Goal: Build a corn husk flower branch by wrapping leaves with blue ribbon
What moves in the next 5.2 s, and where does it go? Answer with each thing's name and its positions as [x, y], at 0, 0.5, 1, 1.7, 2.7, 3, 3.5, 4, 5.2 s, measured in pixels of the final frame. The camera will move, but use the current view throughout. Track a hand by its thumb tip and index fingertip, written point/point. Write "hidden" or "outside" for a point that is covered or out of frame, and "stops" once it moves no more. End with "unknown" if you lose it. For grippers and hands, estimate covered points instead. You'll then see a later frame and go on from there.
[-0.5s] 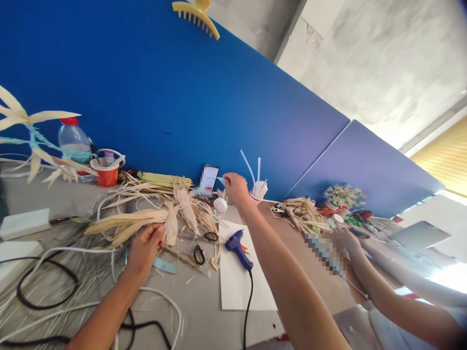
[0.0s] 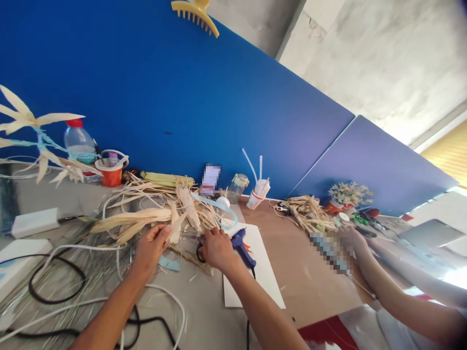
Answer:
small corn husk piece: [176, 223] [178, 222] [173, 218] [180, 223] [184, 231] stops
right hand: [202, 248]/[206, 237] [205, 252]/[204, 242] [211, 253]/[207, 244] [206, 245]/[200, 238] [197, 253]/[189, 240] [198, 251]/[190, 239] [196, 252]/[189, 241] stops

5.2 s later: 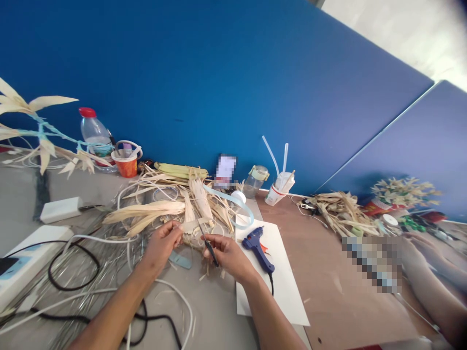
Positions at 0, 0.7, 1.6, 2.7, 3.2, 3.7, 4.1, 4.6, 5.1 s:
small corn husk piece: [191, 227] [191, 227] [199, 237] [203, 236] [203, 237] [200, 238] [194, 236] [188, 233] [188, 234]
black-handled scissors: [209, 246] [207, 244] [220, 229] [223, 229] [223, 229] [218, 232] [208, 245] [202, 251] [202, 252]
left hand: [185, 227]/[181, 234] [184, 225]/[181, 234] [190, 229]/[187, 233] [189, 230]/[188, 228] [191, 230]/[188, 240] [197, 236]/[198, 239] [187, 226]/[184, 230] [185, 224]/[182, 230] [184, 225]/[183, 231]
right hand: [203, 251]/[197, 240] [203, 252]/[197, 241] [213, 239]/[213, 224] [215, 234]/[220, 222] [215, 235]/[219, 223] [210, 237]/[214, 224] [203, 251]/[204, 233] [200, 261]/[197, 249] [200, 261]/[197, 249]

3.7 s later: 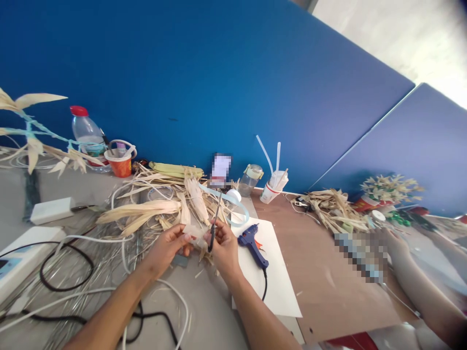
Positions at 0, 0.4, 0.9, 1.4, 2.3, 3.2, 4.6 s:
small corn husk piece: [196, 236] [189, 234] [183, 231] [183, 232] [181, 232] [185, 234] [185, 237]
black-handled scissors: [213, 229] [203, 242] [198, 249] [198, 250] [197, 249] [204, 250] [212, 255]
left hand: [192, 234]/[194, 237] [183, 224]/[180, 229] [180, 223]/[178, 228] [179, 223]/[179, 230] [177, 223]/[177, 229] [177, 222]/[177, 231] [173, 220]/[173, 231]
right hand: [206, 234]/[210, 222] [198, 248]/[199, 231] [195, 258]/[192, 247] [196, 259]/[193, 247] [197, 258]/[194, 255] [201, 256]/[199, 249] [206, 263]/[204, 257]

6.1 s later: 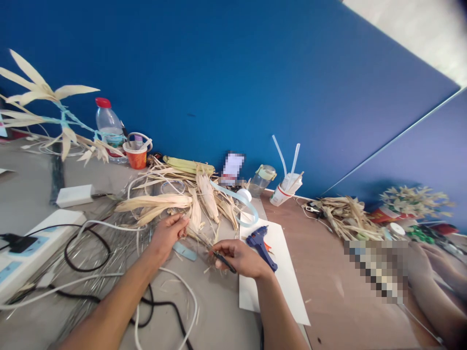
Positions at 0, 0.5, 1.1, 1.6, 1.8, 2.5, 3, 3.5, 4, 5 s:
small corn husk piece: [196, 232] [196, 233] [193, 229] [193, 221] [194, 221] [202, 225] [199, 221] [201, 226] stops
black-handled scissors: [218, 257] [218, 259] [217, 262] [224, 241] [222, 237] [222, 235] [214, 243] [221, 247] stops
left hand: [193, 217]/[185, 228] [192, 219]/[186, 230] [187, 214]/[181, 227] [185, 214]/[185, 215] [188, 216]/[187, 213] [199, 224]/[197, 223] [200, 223]/[195, 223] [201, 226]/[197, 227] [203, 227]/[203, 230] [205, 231]/[201, 237]
right hand: [213, 264]/[207, 257] [216, 265]/[206, 259] [215, 269]/[210, 263] [220, 241]/[217, 233] [220, 241]/[218, 230] [218, 239]/[217, 227] [213, 247]/[214, 235] [208, 229]/[206, 226] [208, 228]/[208, 234] [208, 231]/[207, 236]

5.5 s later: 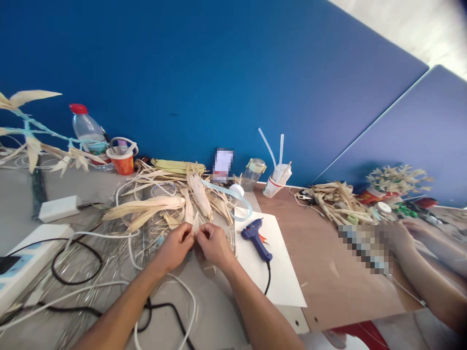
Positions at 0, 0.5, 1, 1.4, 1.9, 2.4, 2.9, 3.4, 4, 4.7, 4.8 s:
small corn husk piece: [196, 226] [193, 224] [193, 223] [193, 223] [194, 222] [201, 230] [225, 207] [222, 208] [202, 199] [198, 190] [203, 180]
left hand: [194, 236]/[191, 240] [195, 230]/[193, 234] [196, 228]/[194, 234] [195, 229]/[193, 234] [196, 229]/[195, 234] [199, 234]/[199, 239] [181, 218]/[181, 220] [179, 220]/[179, 218] [181, 222]/[183, 224] [181, 221]/[183, 219] [180, 221]/[183, 218]
right hand: [200, 234]/[198, 240] [230, 212]/[231, 218] [211, 228]/[209, 234] [218, 233]/[212, 240] [224, 232]/[222, 237] [203, 229]/[201, 232] [225, 214]/[225, 221] [221, 215]/[221, 221] [201, 205]/[202, 210] [200, 193]/[197, 197] [206, 183]/[202, 188]

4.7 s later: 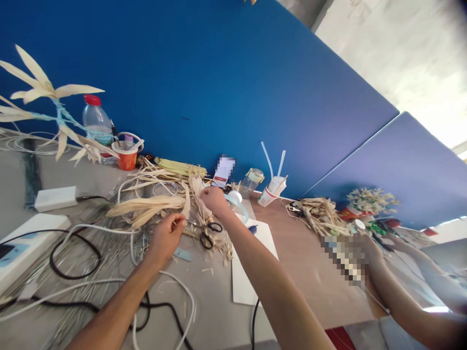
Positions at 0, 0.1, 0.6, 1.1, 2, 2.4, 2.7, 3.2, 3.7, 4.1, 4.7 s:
small corn husk piece: [201, 193] [208, 184] [223, 210] [229, 214] [228, 218] [229, 218] [222, 220] [210, 226] [207, 229] [203, 231] [201, 234]
thin corn husk strip: [200, 198] [205, 195] [207, 234] [204, 224] [207, 222] [204, 238] [197, 236] [194, 224] [194, 225] [198, 224] [197, 233]
left hand: [184, 221]/[185, 220] [183, 221]/[186, 219] [195, 229]/[197, 229] [200, 231]/[201, 220] [193, 220]/[191, 220] [179, 211]/[181, 206] [200, 228]/[199, 224] [197, 224]/[196, 224] [199, 227]/[196, 224] [200, 235]/[205, 229] [195, 238]/[195, 247]
right hand: [203, 196]/[200, 199] [210, 186]/[206, 191] [223, 208]/[220, 215] [229, 212]/[228, 215] [226, 215]/[224, 219] [228, 216]/[226, 221] [221, 219]/[219, 223] [208, 227]/[207, 231] [205, 229]/[204, 238] [201, 233]/[201, 238] [202, 236]/[201, 242]

